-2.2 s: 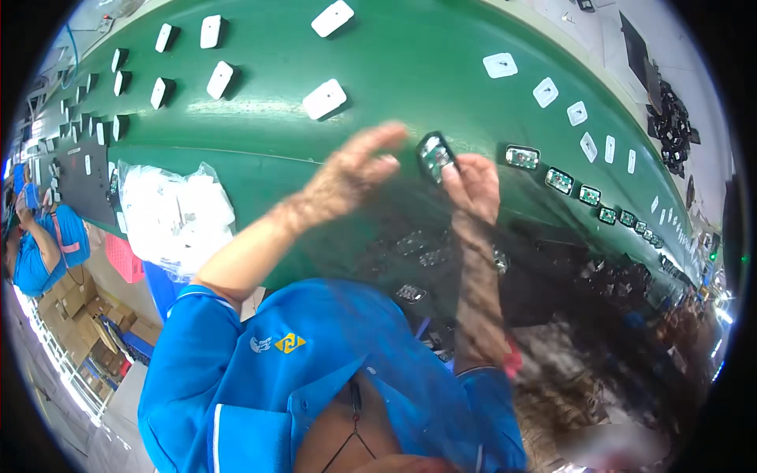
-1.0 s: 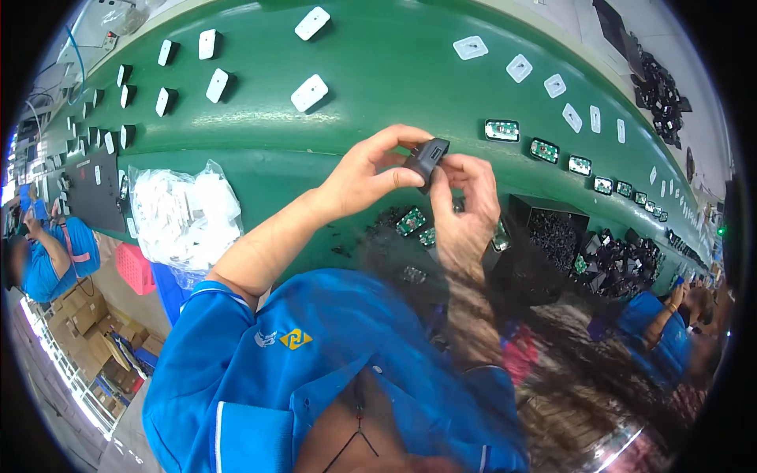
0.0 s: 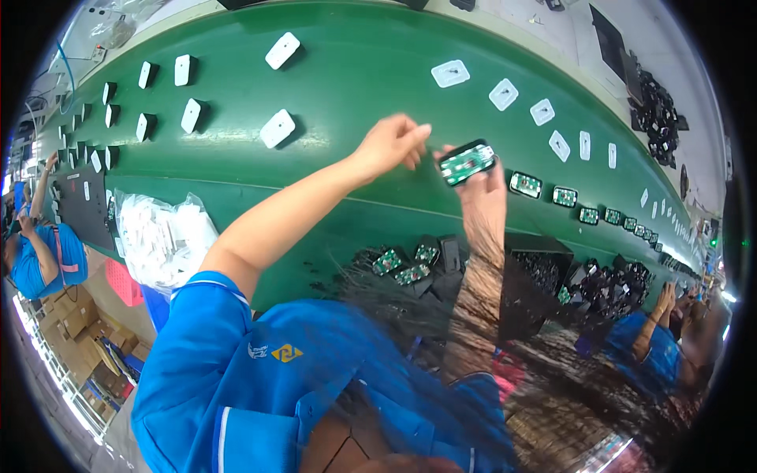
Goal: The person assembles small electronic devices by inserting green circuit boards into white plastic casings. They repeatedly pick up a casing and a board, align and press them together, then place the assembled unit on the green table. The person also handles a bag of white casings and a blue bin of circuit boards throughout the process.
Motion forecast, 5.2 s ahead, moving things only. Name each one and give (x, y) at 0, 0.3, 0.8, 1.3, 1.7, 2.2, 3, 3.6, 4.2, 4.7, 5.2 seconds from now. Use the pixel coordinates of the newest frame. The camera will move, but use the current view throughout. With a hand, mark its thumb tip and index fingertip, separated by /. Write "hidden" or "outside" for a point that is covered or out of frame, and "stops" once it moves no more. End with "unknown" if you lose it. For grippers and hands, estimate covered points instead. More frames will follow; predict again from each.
black casing with green circuit board: (466, 162) (492, 99) (427, 73) (421, 75) (415, 78) hidden hidden (359, 71) stops
white plastic cover: (450, 73) (456, 69) (417, 80) (415, 83) hidden hidden hidden (357, 68) stops
black casing with green circuit board: (388, 261) (388, 261) (388, 261) (388, 261) (388, 261) (388, 261) (386, 268) (373, 275) (378, 321) (390, 280) (394, 283)
left hand: (433, 134)/(421, 142) (447, 89)/(445, 63) (403, 78)/(429, 59) (384, 80)/(424, 67) (395, 86)/(411, 64) (415, 80)/(417, 63) (359, 63)/(337, 67) (352, 268)/(383, 252) (375, 283)/(387, 305) (372, 257)/(392, 261) (395, 302)/(401, 255)
right hand: (469, 167)/(466, 144) (491, 99)/(494, 93) (446, 88)/(445, 67) (441, 85)/(433, 67) (433, 86)/(424, 70) (437, 70)/(434, 56) (391, 282)/(388, 248) (352, 298)/(391, 277) (387, 322)/(390, 317) (386, 296)/(389, 293) (400, 287)/(405, 282)

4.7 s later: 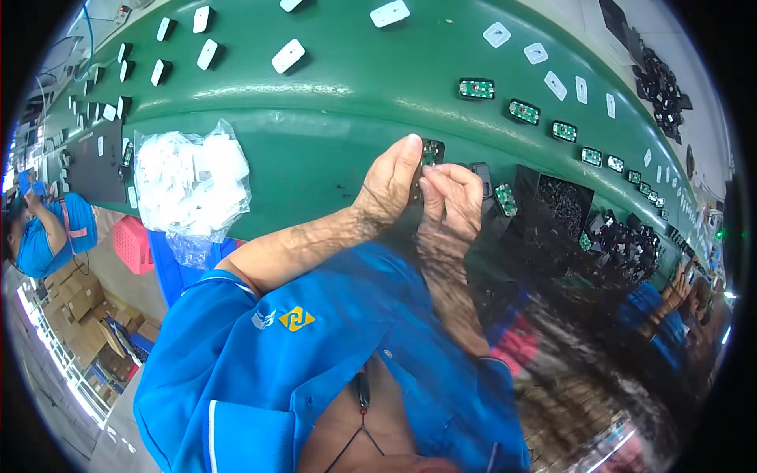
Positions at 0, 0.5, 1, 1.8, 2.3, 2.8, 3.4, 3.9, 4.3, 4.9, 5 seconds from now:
black casing with green circuit board: (428, 160) (434, 160) (447, 161) (481, 125) (536, 83) (497, 26) (484, 26) stops
white plastic cover: (497, 34) (497, 34) (497, 34) (497, 34) (498, 34) (477, 24) (482, 33) (482, 32) (479, 33) hidden hidden
left hand: (411, 139)/(425, 158) (437, 169)/(436, 142) (443, 154)/(447, 144) (456, 84)/(459, 105) (501, 51)/(486, 24) (465, 22)/(479, 6) (454, 26)/(485, 20) (448, 25)/(480, 19) stops
right hand: (424, 178)/(429, 169) (435, 173)/(440, 170) (445, 180)/(450, 180) (482, 140)/(485, 110) (549, 91)/(539, 82) (501, 43)/(504, 26) (493, 37)/(488, 21) (488, 35)/(488, 20) stops

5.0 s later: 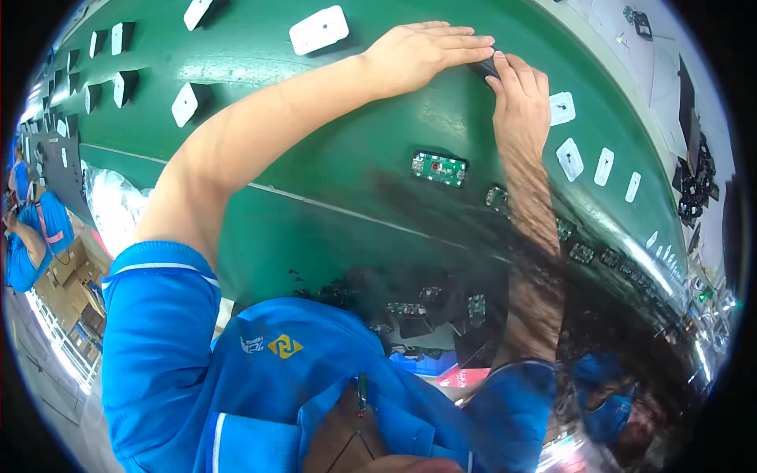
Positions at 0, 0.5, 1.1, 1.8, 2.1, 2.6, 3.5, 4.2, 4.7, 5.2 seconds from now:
black casing with green circuit board: (486, 66) (511, 58) (335, 121) (295, 126) stops
white plastic cover: hidden hidden (333, 117) (290, 124) stops
black casing with green circuit board: (439, 169) (439, 169) (434, 152) (394, 297) (407, 328) (429, 343) (560, 145) (502, 76) (519, 80) (444, 12)
white plastic cover: (562, 108) (562, 108) (562, 108) (562, 108) (562, 108) (562, 108) (520, 86) (496, 86) (469, 42) (444, 7)
left hand: (444, 56)/(486, 49) (488, 55)/(494, 39) (323, 109)/(313, 109) (377, 297)/(404, 244) (390, 377)/(430, 302) (419, 322)/(437, 300) (490, 79)/(513, 61) (442, 62)/(499, 62) (497, 79)/(504, 58) (430, 4)/(407, 22)
right hand: (493, 78)/(497, 56) (512, 53)/(510, 37) (433, 173)/(446, 144) (402, 307)/(414, 291) (416, 325)/(427, 320) (451, 368)/(433, 291) (554, 157)/(574, 142) (507, 91)/(514, 67) (520, 67)/(517, 50) (535, 178)/(556, 155)

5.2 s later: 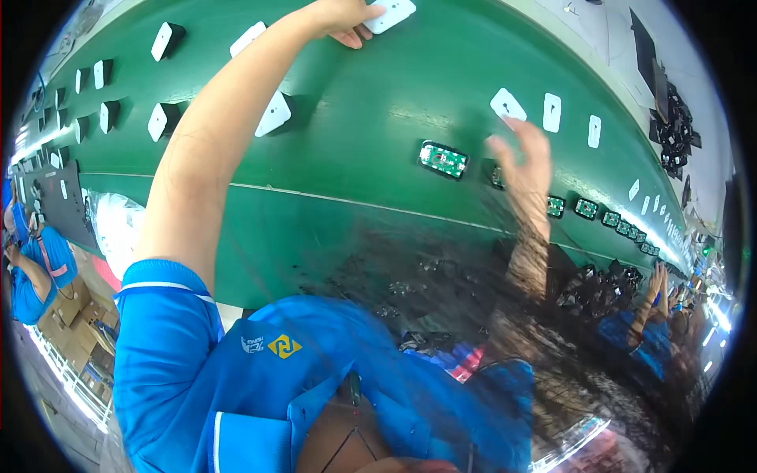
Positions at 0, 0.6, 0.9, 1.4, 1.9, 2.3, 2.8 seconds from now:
black casing with green circuit board: (442, 158) (414, 206) (401, 297) (413, 321) (394, 312) (400, 323) (407, 301)
left hand: (378, 11)/(361, 30) (402, 233)/(418, 198) (381, 323)/(415, 308) (402, 371)/(422, 331) (391, 375)/(409, 328) (402, 393)/(421, 341) (413, 356)/(437, 314)
right hand: (491, 142)/(508, 119) (401, 251)/(433, 209) (395, 332)/(404, 316) (421, 357)/(426, 352) (402, 352)/(413, 348) (416, 360)/(426, 364) (428, 338)/(441, 342)

